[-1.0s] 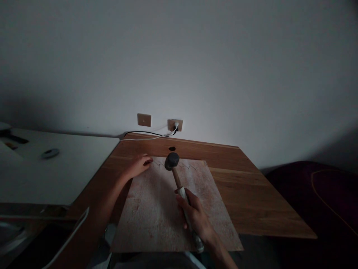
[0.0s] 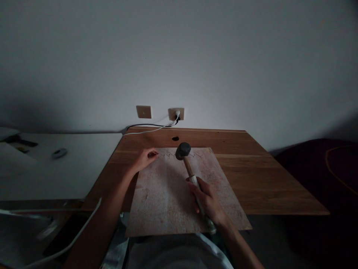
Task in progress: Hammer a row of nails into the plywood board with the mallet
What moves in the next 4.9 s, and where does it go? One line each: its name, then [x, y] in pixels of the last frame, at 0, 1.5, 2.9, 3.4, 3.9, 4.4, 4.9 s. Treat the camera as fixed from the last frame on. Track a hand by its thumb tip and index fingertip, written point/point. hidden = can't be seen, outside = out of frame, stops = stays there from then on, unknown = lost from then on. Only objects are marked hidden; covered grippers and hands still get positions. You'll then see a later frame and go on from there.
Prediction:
black-headed mallet with white-wrapped handle: [194, 181] [182, 174] [172, 169] [172, 171] [218, 188] [222, 187] [217, 186]
left hand: [157, 156]/[158, 155] [158, 157]/[160, 156] [160, 158]/[158, 154] [161, 161]/[159, 148] [161, 159]/[160, 148] [161, 156]/[159, 156] [161, 156]/[160, 156]
right hand: [188, 183]/[186, 184] [175, 176]/[176, 179] [165, 169]/[169, 174] [164, 172]/[169, 178] [215, 180]/[213, 185] [215, 183]/[217, 182] [211, 182]/[209, 185]

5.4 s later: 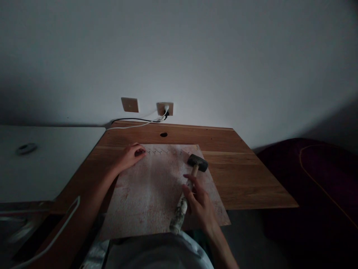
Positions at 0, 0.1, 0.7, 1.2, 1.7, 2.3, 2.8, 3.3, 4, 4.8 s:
black-headed mallet with white-wrapped handle: [189, 187] [185, 189] [181, 190] stops
pale plywood board with a row of nails: [164, 185] [164, 185] [164, 185] [164, 185] [164, 185] [164, 185] [164, 185] [164, 185] [168, 183] [206, 169]
left hand: [146, 153]/[145, 154] [146, 153]/[145, 154] [145, 153]/[145, 153] [146, 153]/[145, 154] [145, 153]/[147, 153] [146, 154]/[151, 152] [147, 153]/[150, 154] [146, 172]/[150, 161] [145, 206]/[151, 182] [192, 191]/[191, 172]
right hand: [183, 185]/[184, 175] [178, 188]/[177, 184] [190, 182]/[187, 179] [194, 181]/[191, 180] [195, 181]/[191, 179] [195, 181]/[191, 180] [194, 182]/[191, 180] [195, 185]/[191, 188] [199, 198]/[195, 187] [190, 198]/[185, 189]

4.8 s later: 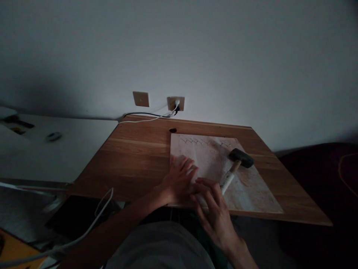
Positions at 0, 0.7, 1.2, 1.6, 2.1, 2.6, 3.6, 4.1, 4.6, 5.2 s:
pale plywood board with a row of nails: [216, 169] [241, 169] [256, 169] [251, 167] stops
left hand: [198, 190]/[199, 170] [230, 193]/[230, 173] [244, 194]/[247, 178] [207, 160]/[206, 156] [159, 130]/[175, 133] [158, 129]/[181, 134] [157, 130]/[174, 133] [162, 132]/[173, 138] [167, 132]/[174, 142] [171, 134]/[175, 142]
right hand: [196, 197]/[191, 187] [212, 192]/[211, 178] [234, 187]/[237, 176] [224, 179]/[223, 172] [184, 177]/[182, 165] [185, 176]/[182, 168] [184, 180]/[181, 175] [186, 174]/[185, 173] [183, 170]/[182, 171] [183, 171]/[181, 170]

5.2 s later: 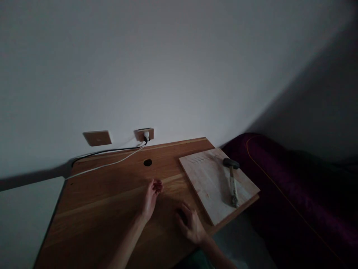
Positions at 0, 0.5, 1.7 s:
left hand: [153, 180]/[158, 184] [163, 186]/[164, 188] [189, 162]/[182, 158]
right hand: [177, 215]/[173, 213] [176, 216]/[174, 214] [252, 179]/[248, 177]

